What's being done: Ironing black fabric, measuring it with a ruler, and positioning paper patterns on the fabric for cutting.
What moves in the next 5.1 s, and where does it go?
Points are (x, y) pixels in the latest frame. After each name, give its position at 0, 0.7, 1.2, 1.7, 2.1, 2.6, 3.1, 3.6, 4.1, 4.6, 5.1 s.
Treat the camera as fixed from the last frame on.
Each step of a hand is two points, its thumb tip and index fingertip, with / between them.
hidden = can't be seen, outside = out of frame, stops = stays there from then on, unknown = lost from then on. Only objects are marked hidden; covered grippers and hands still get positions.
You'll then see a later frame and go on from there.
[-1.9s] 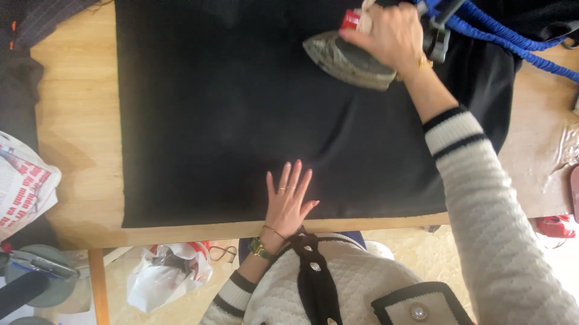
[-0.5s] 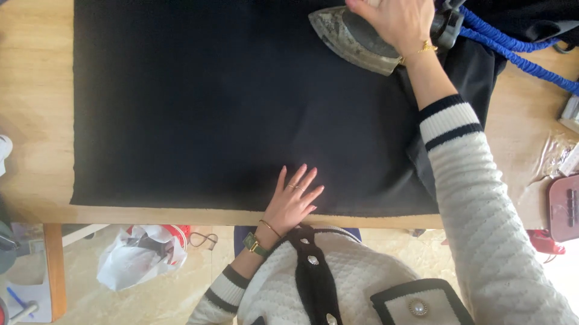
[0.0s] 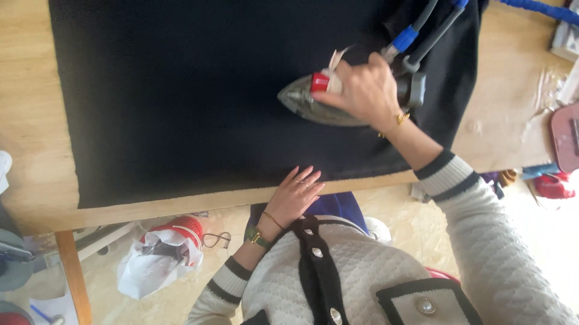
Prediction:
steam iron with red handle: (344, 96) (352, 161) (353, 166) (337, 153) (307, 131) (278, 168) (279, 169) (256, 171) (231, 179) (248, 172) (342, 159)
left hand: (318, 196)/(322, 186) (305, 227)/(311, 214) (306, 227)/(311, 216) (304, 226)/(308, 215) (298, 226)/(301, 217) (298, 223)/(300, 213) (296, 226)/(299, 215) (291, 220)/(293, 209) (283, 224)/(282, 214) (282, 226)/(283, 214) (289, 226)/(293, 214)
right hand: (311, 97)/(348, 80) (327, 167)/(356, 151) (331, 184)/(358, 163) (310, 155)/(342, 140) (276, 130)/(312, 114) (252, 182)/(277, 158) (255, 186)/(277, 160) (232, 184)/(255, 160) (206, 197)/(227, 169) (222, 187)/(244, 159) (321, 167)/(349, 147)

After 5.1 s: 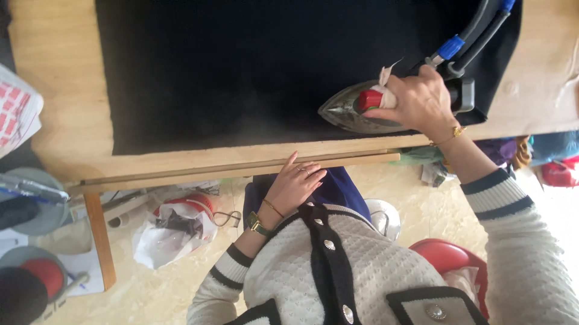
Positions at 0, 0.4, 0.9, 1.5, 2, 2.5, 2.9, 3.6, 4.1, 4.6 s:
steam iron with red handle: (387, 106) (400, 99) (392, 61) (383, 82) (476, 140) outside outside outside outside outside
left hand: (323, 183)/(326, 171) (324, 180)/(331, 166) (320, 173)/(324, 144) (359, 143)/(356, 132) (398, 125)/(390, 112) (409, 136)/(403, 106) (410, 131)/(394, 106) (407, 128)/(394, 108) (412, 130)/(402, 111) (411, 134)/(405, 115)
right hand: (364, 115)/(395, 93) (378, 99)/(413, 86) (368, 47)/(408, 28) (382, 91)/(404, 55) (508, 127)/(518, 119) outside outside outside outside (475, 40)/(499, 0)

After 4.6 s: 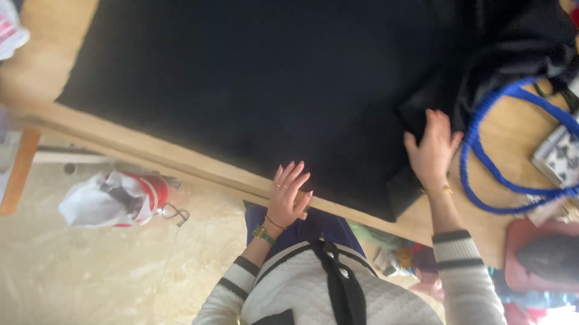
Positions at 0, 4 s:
left hand: (310, 192)/(309, 172) (65, 87)/(54, 89)
right hand: (407, 137)/(429, 110) (466, 209)/(478, 196)

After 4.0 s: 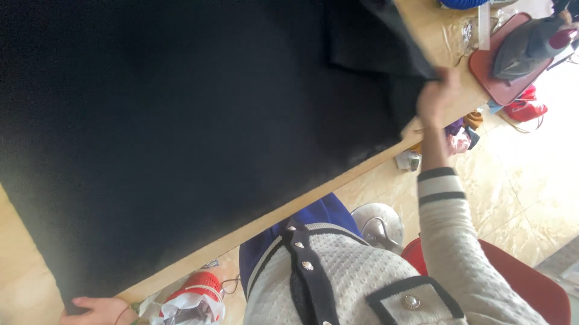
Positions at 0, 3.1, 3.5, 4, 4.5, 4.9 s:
large black fabric: (208, 122) (161, 88) (218, 106) (224, 122) (213, 128) (207, 131)
left hand: (73, 302)/(67, 312) outside (58, 289)/(56, 285) (73, 298)/(77, 308) (93, 305)/(98, 316) (85, 315)/(87, 323)
right hand: (437, 87)/(437, 71) (449, 50)/outside (419, 76)/(423, 87) (430, 99)/(437, 114) (443, 101)/(451, 112) (439, 108)/(447, 117)

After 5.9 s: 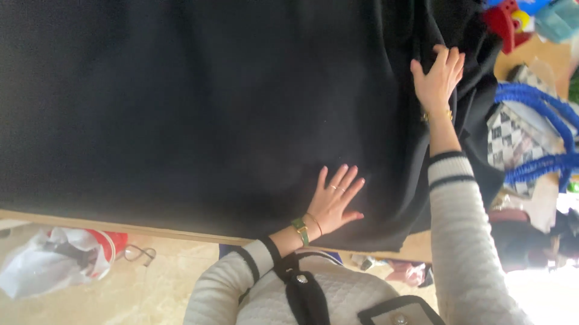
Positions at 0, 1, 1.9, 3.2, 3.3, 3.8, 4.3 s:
large black fabric: (249, 113) (269, 122) (240, 124) (236, 99) stops
left hand: (363, 216)/(363, 180) (375, 221)/(378, 177) (261, 208)/(250, 176) (85, 142)/(53, 120) (108, 136)/(79, 112) (139, 130)/(118, 104) (136, 130)/(115, 103)
right hand: (413, 63)/(436, 47) (426, 16)/(439, 11) (369, 186)/(381, 170) (358, 191)/(374, 182) (348, 182)/(362, 172) (356, 109)/(364, 93) (368, 37)/(376, 19)

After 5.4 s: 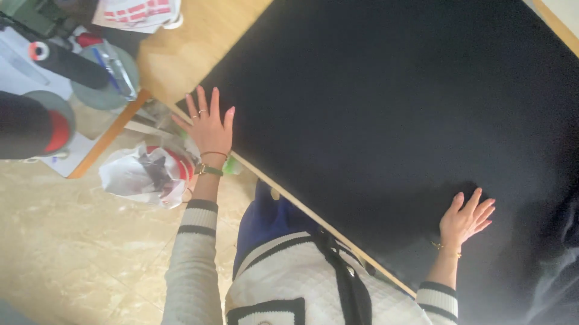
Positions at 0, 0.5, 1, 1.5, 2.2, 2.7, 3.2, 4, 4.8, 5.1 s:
left hand: (233, 107)/(217, 88) (266, 58)/(257, 34) outside outside (331, 44)/(333, 14) (266, 90)/(264, 63) (336, 213)/(348, 189) (338, 220)/(340, 197) (190, 99)/(180, 90) (185, 92)/(181, 91)
right hand: (464, 195)/(482, 190) (415, 181)/(434, 174) (416, 183)/(435, 177) (398, 161)/(419, 151) (341, 140)/(361, 123) (449, 271)/(470, 276) outside (441, 276)/(455, 269) (335, 235)/(343, 221) (341, 227)/(342, 224)

